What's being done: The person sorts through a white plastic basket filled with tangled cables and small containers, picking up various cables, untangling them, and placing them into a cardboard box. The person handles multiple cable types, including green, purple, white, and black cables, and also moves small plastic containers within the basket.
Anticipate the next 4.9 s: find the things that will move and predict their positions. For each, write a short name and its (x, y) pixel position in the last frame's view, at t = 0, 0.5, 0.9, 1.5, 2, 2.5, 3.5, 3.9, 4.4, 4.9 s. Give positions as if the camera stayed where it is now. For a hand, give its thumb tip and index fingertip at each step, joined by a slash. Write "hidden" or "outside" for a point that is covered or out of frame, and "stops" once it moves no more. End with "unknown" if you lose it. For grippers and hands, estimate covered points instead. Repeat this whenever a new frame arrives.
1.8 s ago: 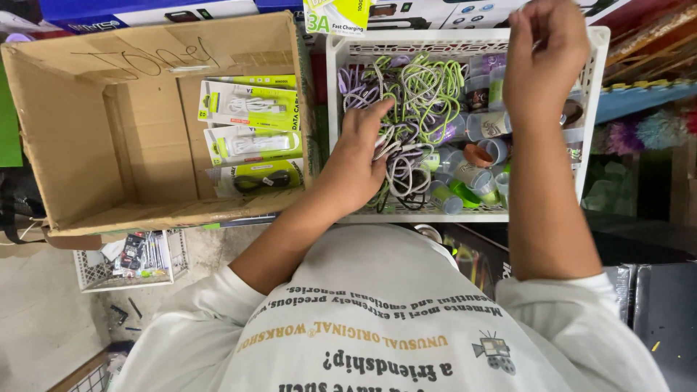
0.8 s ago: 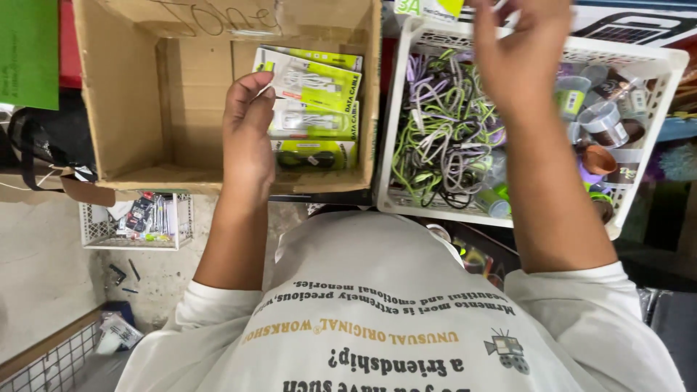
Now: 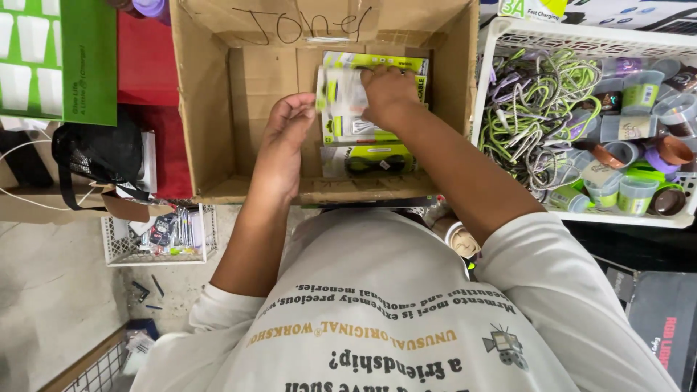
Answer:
green and white data cable card: (348, 93) (340, 79) (355, 81) (488, 125) (552, 140) outside outside outside stops
white cable: (352, 93) hidden hidden hidden (622, 66) (597, 71) (573, 79) (528, 88) (515, 112) (538, 119)
clear plastic blister tray: hidden hidden hidden hidden (636, 78) (641, 75) (633, 83) (604, 72) (678, 88) outside
left hand: (308, 116)/(310, 98) (273, 96)/(269, 79) (392, 127)/(348, 61) (466, 220)/(514, 127) (509, 206)/(575, 139) (514, 38)/outside (570, 20)/outside (536, 64)/(560, 66) (551, 106)/(556, 90) (569, 134)/(583, 87)
right hand: (366, 119)/(371, 82) (358, 86)/(342, 79) (372, 99)/(353, 76) (539, 86)/(510, 68) (681, 62)/(655, 40) (685, 58)/(640, 48) (663, 74)/(624, 43) (597, 108)/(628, 59) (660, 95)/(675, 87) (630, 113)/(654, 87)

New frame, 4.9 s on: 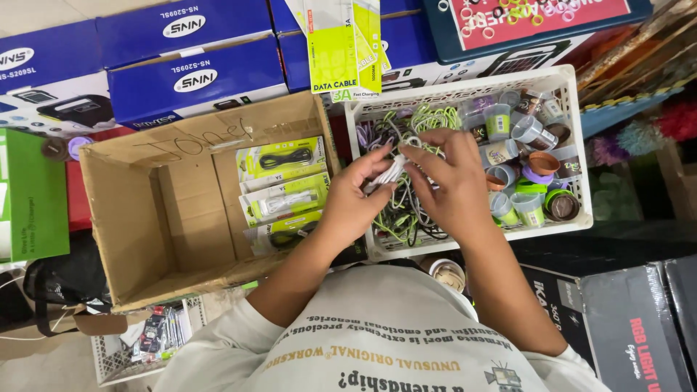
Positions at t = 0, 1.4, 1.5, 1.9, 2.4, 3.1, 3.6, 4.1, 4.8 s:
white cable: (389, 172) (378, 158) (391, 168) (434, 126) (430, 127) (399, 130) stops
green and white data cable card: (286, 200) (286, 200) (286, 200) (286, 200) (286, 200) (286, 200) (277, 203) (261, 203) (176, 203)
white cable: (290, 201) (290, 201) (290, 201) (290, 201) (290, 201) (290, 201) (280, 203) (270, 202) (206, 191)
left hand: (394, 186)/(389, 147) (347, 149)/(364, 159) (352, 159)/(371, 174) (316, 148)/(324, 142) (365, 133)/(381, 140) (246, 149)/(265, 140) (260, 195)/(252, 184) (238, 202)/(239, 197) (160, 193)/(203, 159)
right hand: (409, 168)/(408, 147) (424, 178)/(420, 174) (446, 159)/(449, 157) (592, 125)/(588, 128) (515, 117)/(519, 117) (432, 134)/(427, 130) (294, 202)/(276, 170) (296, 203)/(291, 185) (233, 219)/(223, 199)

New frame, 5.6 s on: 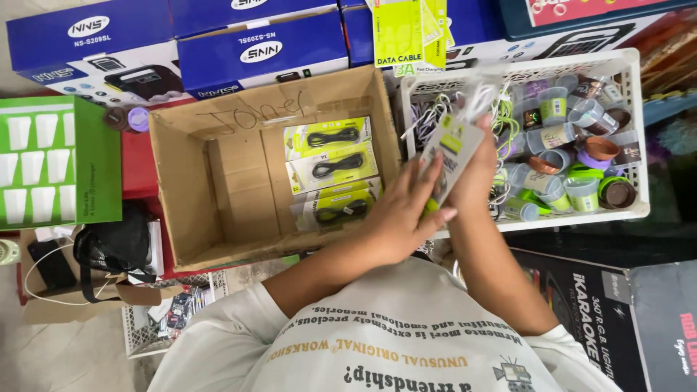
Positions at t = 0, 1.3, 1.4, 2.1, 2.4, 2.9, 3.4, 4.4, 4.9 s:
green and white data cable card: (446, 161) (423, 18) (418, 43) stops
white cable: (479, 100) (525, 117) (518, 118) (446, 144) (468, 137) (468, 169) (475, 159) (551, 121) (544, 118)
clear plastic blister tray: (477, 103) (522, 124) (516, 125) (563, 107) (555, 105) (566, 103) (566, 103) hidden hidden
left hand: (450, 213)/(436, 151) outside (444, 50)/(446, 24) (454, 151)/(458, 136) (472, 146)/(475, 129) (471, 157)/(480, 161) (469, 176)/(482, 148) (431, 122)/(437, 129) (457, 149)/(455, 138)
right hand: (485, 125)/(460, 106) (551, 115)/(520, 104) (538, 116)/(516, 107) (560, 103)/(587, 92) (559, 104)/(571, 90) (507, 165)/(499, 149) (528, 152)/(524, 150) outside (605, 100)/(602, 87)

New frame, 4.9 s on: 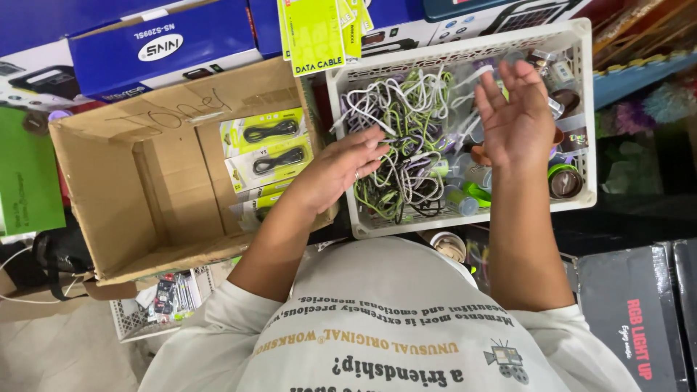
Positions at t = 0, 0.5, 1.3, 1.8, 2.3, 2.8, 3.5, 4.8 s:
green fast charging cable card: (259, 212) (259, 212) (261, 207) (190, 161) (170, 175) (284, 132) (352, 149) outside
black cable: (287, 204) (287, 204) (279, 206) (237, 149) (228, 158) (318, 122) (435, 77) (410, 114)
clear plastic blister tray: hidden hidden hidden (247, 148) (242, 159) (328, 127) (436, 86) (409, 129)
left hand: (366, 145)/(374, 129) (242, 122)/(257, 112) (263, 193)/(268, 193) (143, 158)/(137, 112) (229, 168)/(223, 127) (331, 171)/(318, 118) (362, 193)/(366, 140) outside
right hand: (524, 82)/(522, 66) (414, 95)/(415, 64) (294, 192)/(295, 190) (265, 149)/(251, 140) (256, 166)/(258, 159) (345, 142)/(338, 133) (458, 83)/(427, 77) (419, 109)/(406, 105)

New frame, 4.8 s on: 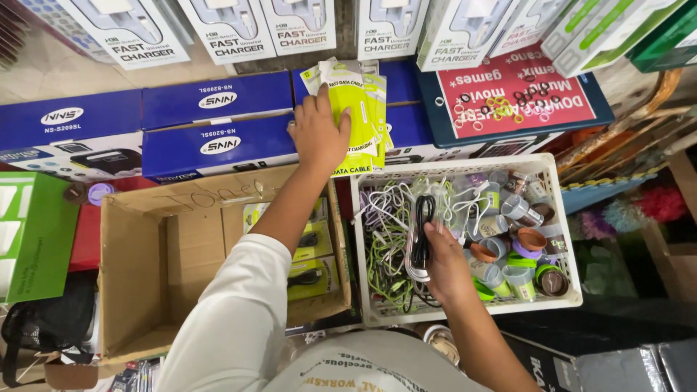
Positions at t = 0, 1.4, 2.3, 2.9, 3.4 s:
green fast charging cable card: (351, 114) (357, 153) stops
black cable: (421, 231) (382, 236) (419, 257) (425, 268) (429, 275)
clear plastic blister tray: (419, 242) (489, 261) (472, 271) stops
left hand: (346, 114)/(324, 86) (383, 241)/(387, 229) (411, 292)/(417, 246) (409, 284)/(428, 263) (407, 285)/(428, 276)
right hand: (428, 227)/(416, 221) (472, 268)/(504, 252) (418, 287)/(421, 276) (459, 287)/(454, 284) (470, 272)/(472, 273)

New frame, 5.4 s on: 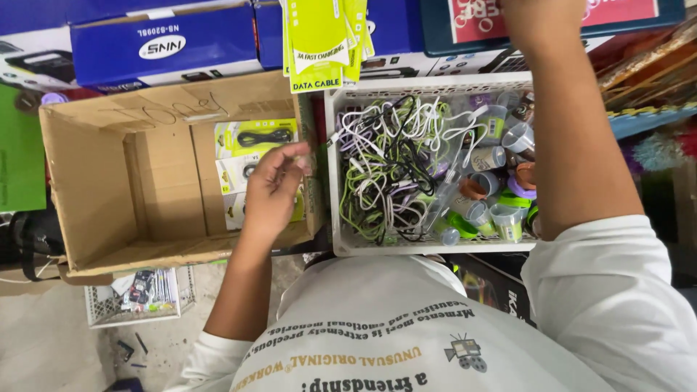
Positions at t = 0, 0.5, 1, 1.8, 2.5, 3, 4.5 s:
black cable: (401, 147) (393, 143) (398, 159) (442, 193) (363, 209) stops
packaged black data cable: (240, 173) (240, 173) (240, 173) (252, 190) (198, 193) (84, 266) (393, 203)
left hand: (302, 165)/(305, 150) (267, 151)/(272, 139) (256, 161)/(244, 145) (254, 195)/(240, 154) (212, 173)/(217, 146) (220, 189)/(235, 157) (371, 246)/(389, 206)

